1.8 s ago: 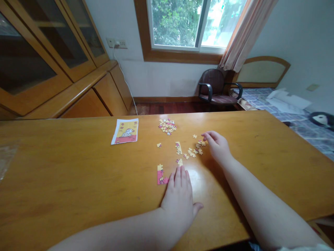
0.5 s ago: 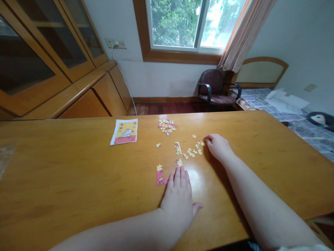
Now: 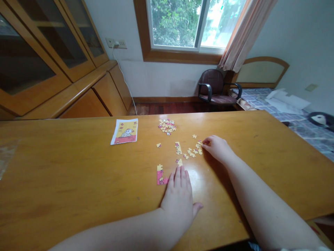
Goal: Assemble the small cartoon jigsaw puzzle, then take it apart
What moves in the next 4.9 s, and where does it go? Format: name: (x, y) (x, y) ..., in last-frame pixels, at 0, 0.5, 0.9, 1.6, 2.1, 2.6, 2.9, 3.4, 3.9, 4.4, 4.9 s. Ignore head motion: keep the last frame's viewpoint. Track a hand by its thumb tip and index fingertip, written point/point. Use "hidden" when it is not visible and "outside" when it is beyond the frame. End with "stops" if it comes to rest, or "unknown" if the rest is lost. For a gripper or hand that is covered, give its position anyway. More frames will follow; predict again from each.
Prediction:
yellow patterned puzzle piece: (202, 144) (199, 142) (186, 151) (179, 155) (181, 154) (181, 156) stops
right hand: (203, 145)/(204, 145) (201, 146)/(198, 142) (187, 152)/(185, 151) (181, 155)/(179, 155) (182, 153)/(182, 154) (186, 154)/(182, 157) (187, 156)/(183, 159) (187, 156)/(182, 159) (186, 157)/(180, 159) stops

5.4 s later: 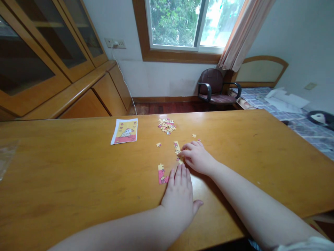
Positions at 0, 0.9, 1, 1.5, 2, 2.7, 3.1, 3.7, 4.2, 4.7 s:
pink assembled puzzle section: (166, 180) (171, 179) (172, 179) (172, 178) stops
left hand: (202, 199)/(188, 170) (202, 201)/(193, 180) (202, 203)/(193, 183) (202, 203)/(194, 182) (203, 204)/(194, 184) (205, 204)/(198, 185) (210, 209)/(206, 197) (211, 218)/(206, 211) (209, 212)/(204, 209) (159, 141)/(159, 140)
right hand: (185, 157)/(179, 157) (183, 154)/(180, 142) (182, 153)/(180, 142) (182, 153)/(177, 143) (182, 156)/(177, 146) (191, 147)/(190, 147) (186, 156)/(185, 156) (197, 149)/(196, 149) (202, 140)/(201, 141) (199, 136)/(198, 136)

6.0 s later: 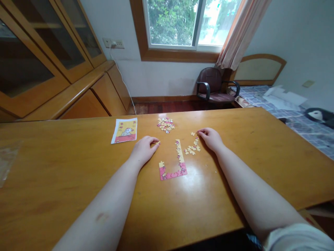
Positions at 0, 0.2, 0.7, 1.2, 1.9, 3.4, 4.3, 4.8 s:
yellow puzzle piece: hidden hidden (198, 141) (197, 145) (185, 139) (162, 143) stops
right hand: (199, 133)/(198, 133) (199, 131)/(199, 131) (199, 142)/(198, 139) (201, 152)/(197, 147) (186, 140)/(186, 140) (164, 144)/(164, 144) (163, 144)/(162, 145) (166, 143)/(164, 144)

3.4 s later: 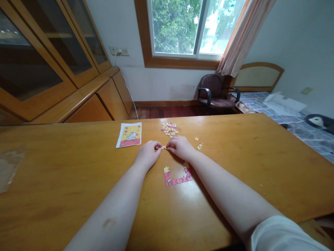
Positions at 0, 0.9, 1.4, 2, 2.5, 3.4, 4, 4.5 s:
yellow puzzle piece: hidden hidden hidden hidden hidden (195, 150) (199, 148) (204, 143)
right hand: (167, 149)/(167, 148) (167, 148)/(166, 150) (169, 147)/(167, 149) (193, 120)/(187, 118) (195, 154)/(191, 154) (197, 150)/(197, 150) (201, 155)/(199, 153) (207, 143)/(205, 142)

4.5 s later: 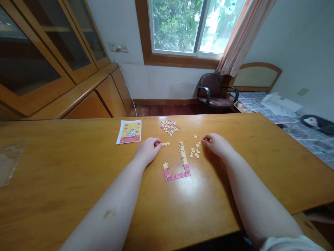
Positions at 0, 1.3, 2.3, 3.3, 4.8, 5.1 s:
yellow puzzle piece: (202, 140) (201, 144) (181, 143) (167, 144) stops
right hand: (205, 141)/(203, 140) (202, 146)/(203, 146) (183, 145)/(181, 144) (168, 144)/(168, 144) (167, 148)/(168, 148) (168, 148)/(168, 148)

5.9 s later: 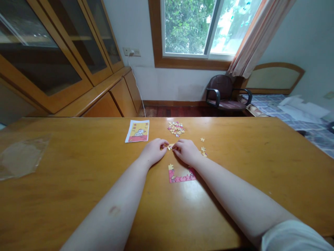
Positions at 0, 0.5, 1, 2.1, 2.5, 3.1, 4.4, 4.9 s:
yellow puzzle piece: (173, 148) (172, 148) (172, 148) (176, 144) (199, 132) (209, 134) (207, 135) (207, 135)
right hand: (174, 150)/(173, 150) (173, 149)/(173, 150) (173, 150)/(171, 150) (176, 145)/(174, 145) (198, 133)/(198, 135) (210, 131)/(209, 134) stops

